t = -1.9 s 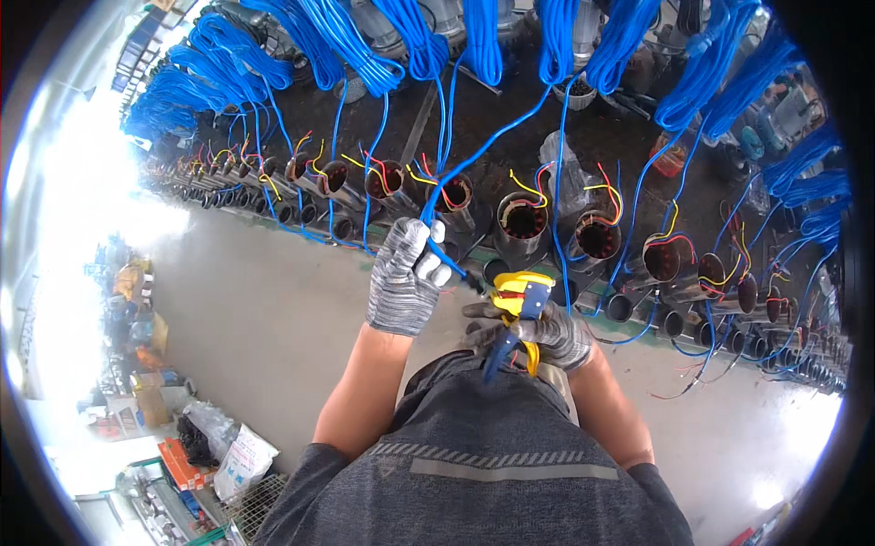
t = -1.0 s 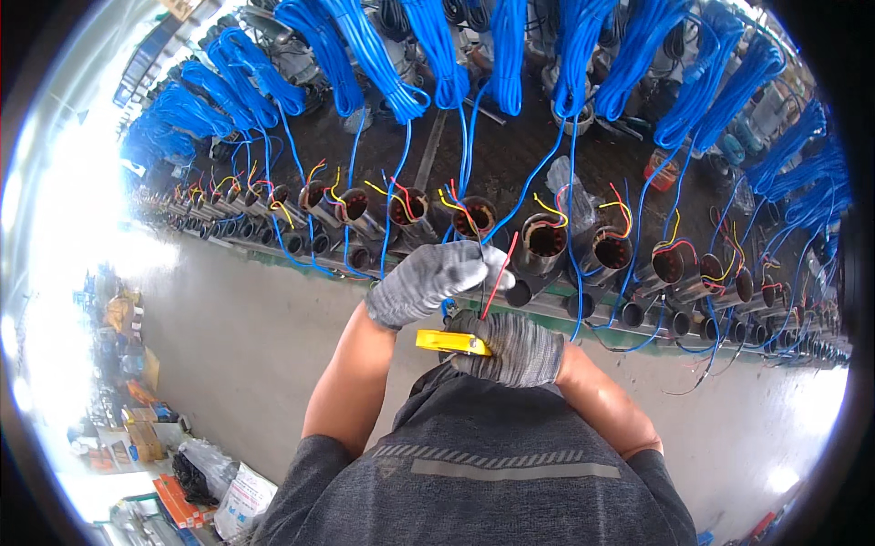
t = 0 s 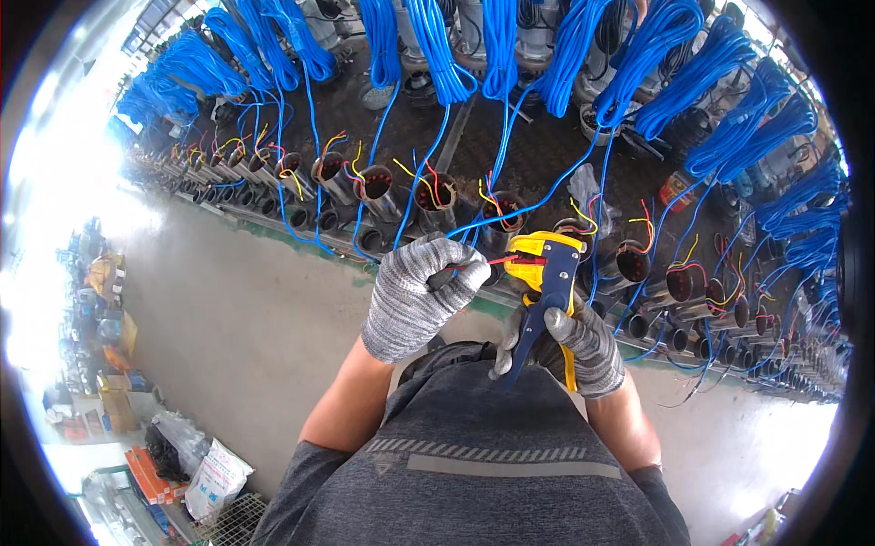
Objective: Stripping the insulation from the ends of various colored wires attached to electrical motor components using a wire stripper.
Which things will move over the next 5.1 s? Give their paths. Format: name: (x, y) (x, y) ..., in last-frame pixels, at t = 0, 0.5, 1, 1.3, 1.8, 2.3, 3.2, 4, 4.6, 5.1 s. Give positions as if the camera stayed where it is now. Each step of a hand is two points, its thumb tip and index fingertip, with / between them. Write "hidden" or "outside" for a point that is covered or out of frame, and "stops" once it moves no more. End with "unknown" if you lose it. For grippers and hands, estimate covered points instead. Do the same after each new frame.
yellow and navy wire stripper: (550, 287) (552, 284) (553, 296) (551, 296) (591, 281) (567, 296) (571, 297) (560, 302) (594, 290) (605, 298)
blue cable with colored wire ends: (537, 205) (549, 197) (554, 198) (555, 198) (556, 201) (548, 197) (539, 197) (543, 198) (546, 197) (549, 210)
left hand: (478, 275)/(472, 263) (484, 280)/(479, 272) (491, 280)/(483, 273) (492, 283)/(486, 276) (482, 270)/(486, 264) (484, 275)/(520, 236) (477, 287)/(520, 239) (472, 294)/(523, 247) (496, 280)/(521, 247) (526, 338)/(542, 324)
right hand: (557, 316)/(514, 282) (570, 302)/(525, 283) (569, 311)/(520, 297) (567, 314)/(517, 296) (611, 293)/(553, 267) (577, 319)/(535, 286) (579, 317)/(541, 287) (559, 328)/(532, 292) (601, 311)/(569, 277) (604, 303)/(592, 289)

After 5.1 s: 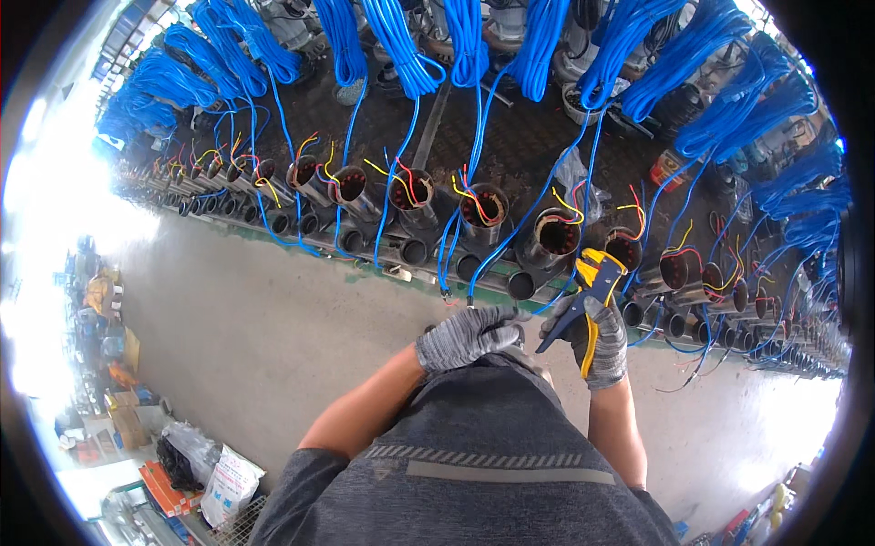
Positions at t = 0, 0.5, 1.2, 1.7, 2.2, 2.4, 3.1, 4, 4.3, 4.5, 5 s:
yellow and navy wire stripper: (593, 293) (584, 313) (514, 312) (487, 326) (450, 337) (538, 286) (549, 255) (511, 307) (509, 308) (510, 308) (517, 304)
blue cable with colored wire ends: (481, 136) (481, 152) (425, 167) (439, 218) (469, 154) (467, 153) (466, 165) stops
left hand: (512, 338)/(528, 323) (453, 249)/(448, 235) (411, 246)/(420, 244) (420, 258)/(418, 234) (429, 227)/(453, 231) (421, 237)/(439, 249) (469, 305)/(458, 304) (446, 300)/(442, 289) (446, 298)/(447, 297) (445, 297)/(447, 293) (451, 302)/(452, 301)
right hand: (591, 300)/(579, 284) (579, 320)/(572, 304) (508, 325)/(493, 313) (472, 355)/(462, 320) (452, 360)/(444, 325) (525, 302)/(513, 287) (501, 286)/(509, 246) (522, 331)/(475, 308) (520, 330)/(476, 305) (511, 332)/(479, 295) (532, 314)/(499, 294)

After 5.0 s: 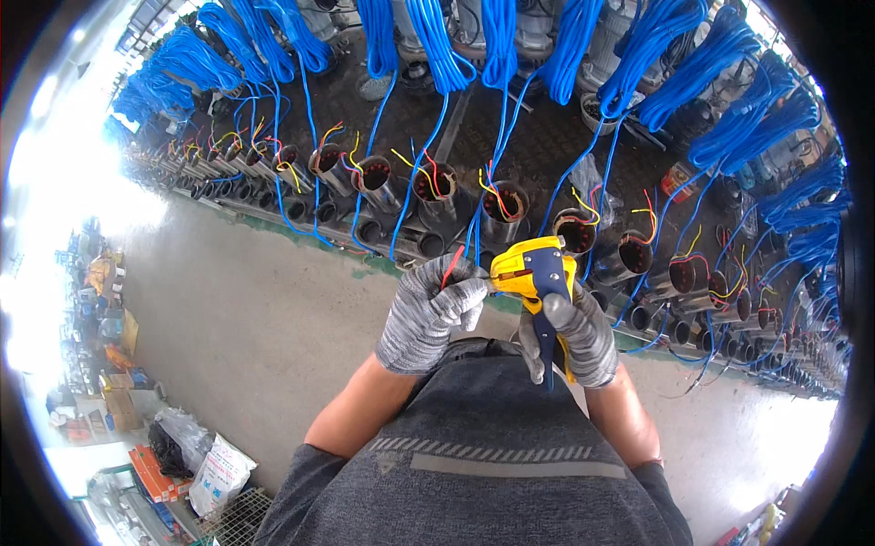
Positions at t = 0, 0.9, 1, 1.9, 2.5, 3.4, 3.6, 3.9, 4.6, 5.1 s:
yellow and navy wire stripper: (544, 287) (545, 300) (545, 301) (566, 303) (552, 303) (559, 309) (558, 309) (560, 304) (526, 299) (536, 353)
blue cable with colored wire ends: (498, 158) (497, 161) (496, 161) (496, 159) (495, 161) (496, 162) (494, 162) (496, 164) (478, 183) (500, 151)
blue cable with colored wire ends: (498, 143) (498, 143) (498, 143) (498, 143) (498, 143) (498, 143) (498, 143) (498, 143) (498, 143) (502, 183)
left hand: (480, 283)/(479, 283) (486, 293)/(483, 292) (485, 292)/(482, 296) (495, 291)/(500, 271) (490, 290)/(500, 267) (493, 294)/(500, 278) (492, 296)/(501, 278) (488, 304)/(499, 286) (500, 320)/(527, 318) (485, 261)/(475, 245)
right hand: (561, 294)/(524, 279) (549, 320)/(517, 294) (545, 318)/(516, 294) (570, 326)/(534, 287) (548, 323)/(525, 293) (565, 336)/(530, 298) (557, 332)/(531, 295) (560, 328)/(536, 300) (528, 326)/(505, 300) (525, 368)/(521, 340)

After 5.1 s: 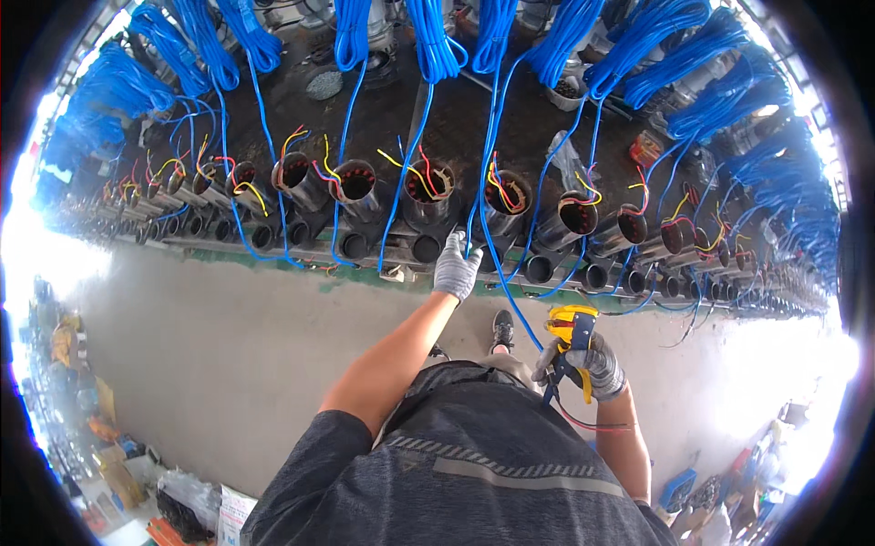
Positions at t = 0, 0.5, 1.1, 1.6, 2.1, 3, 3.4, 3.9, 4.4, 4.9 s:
yellow and navy wire stripper: (573, 340) (524, 300) (515, 262) (449, 326) (458, 262) (396, 255) (412, 248) (413, 259) (418, 250) (442, 256)
blue cable with colored wire ends: (483, 171) (416, 152) (408, 154) (517, 176) (452, 173) (429, 155) (437, 153) (436, 159) (434, 163) (433, 171)
left hand: (476, 254)/(462, 238) (376, 240)/(392, 236) (349, 252)/(348, 234) (449, 211)/(464, 209) (355, 213)/(363, 193) (346, 271)/(344, 275) (355, 272)/(357, 260) (355, 271)/(357, 268) (365, 276)/(366, 270) (372, 274)/(372, 252)
right hand: (570, 358)/(551, 330) (515, 317)/(510, 292) (512, 280)/(481, 243) (458, 358)/(427, 322) (460, 269)/(427, 254) (401, 291)/(377, 271) (428, 266)/(393, 266) (426, 285)/(385, 273) (433, 258)/(399, 278) (452, 279)/(415, 265)

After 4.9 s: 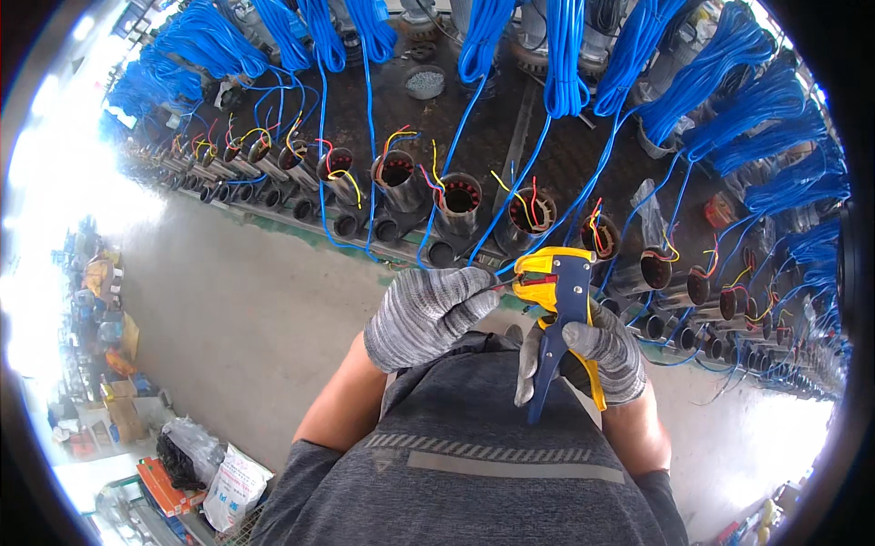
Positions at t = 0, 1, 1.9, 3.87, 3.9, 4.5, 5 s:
yellow and navy wire stripper: (563, 303) (588, 308) (556, 314) (487, 331) (479, 330) (500, 294) (436, 304)
blue cable with colored wire ends: (563, 218) (557, 227) (554, 229) (581, 205) stops
blue cable with colored wire ends: (520, 180) (520, 180) (520, 180) (477, 164) (474, 163) (438, 166) (497, 131)
left hand: (486, 301)/(491, 281) (497, 309)/(488, 297) (495, 325)/(495, 303) (421, 248)/(424, 252) (416, 243)/(421, 247) (381, 231)/(389, 220) (475, 212)/(491, 219)
right hand: (577, 329)/(530, 302) (597, 344)/(543, 302) (558, 338)/(525, 316) (482, 331)/(479, 313) (480, 329)/(475, 310) (481, 313)/(471, 282) (427, 331)/(415, 299)

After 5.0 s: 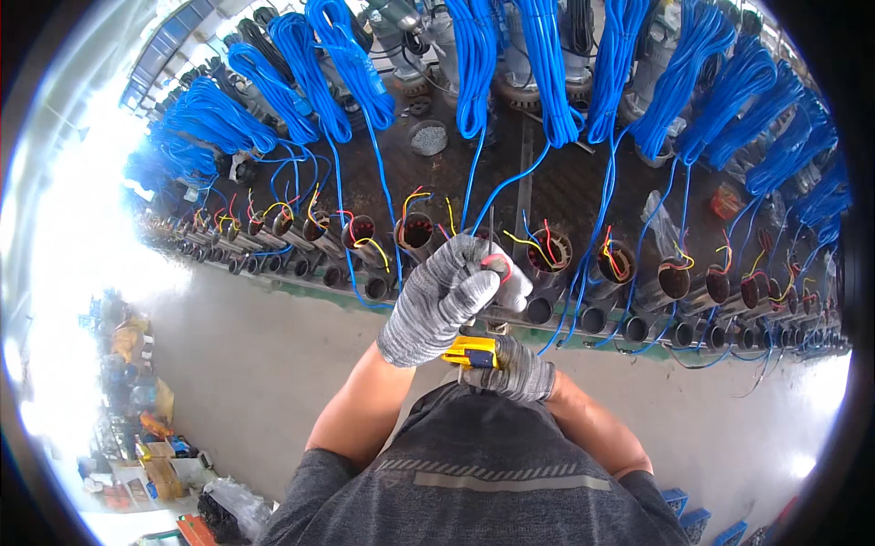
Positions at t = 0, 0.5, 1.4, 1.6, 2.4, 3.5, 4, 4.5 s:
yellow and navy wire stripper: (472, 354) (564, 308) (428, 320) (437, 311) (455, 332) (470, 328) (475, 322) (481, 330)
blue cable with colored wire ends: (503, 186) (502, 188) (448, 218) (445, 218) (451, 219) (462, 220) stops
left hand: (494, 271)/(509, 273) (462, 258)/(470, 250) (387, 319)/(391, 317) (389, 317)/(391, 320) (413, 334)/(412, 328) (425, 319)/(442, 292) (423, 324)/(441, 295) (428, 314)/(440, 296)
right hand: (466, 379)/(451, 352) (556, 313)/(541, 304) (431, 347)/(418, 333) (434, 341)/(431, 333) (453, 365)/(448, 348) (459, 358)/(454, 326) (468, 345)/(463, 330) (475, 362)/(464, 326)

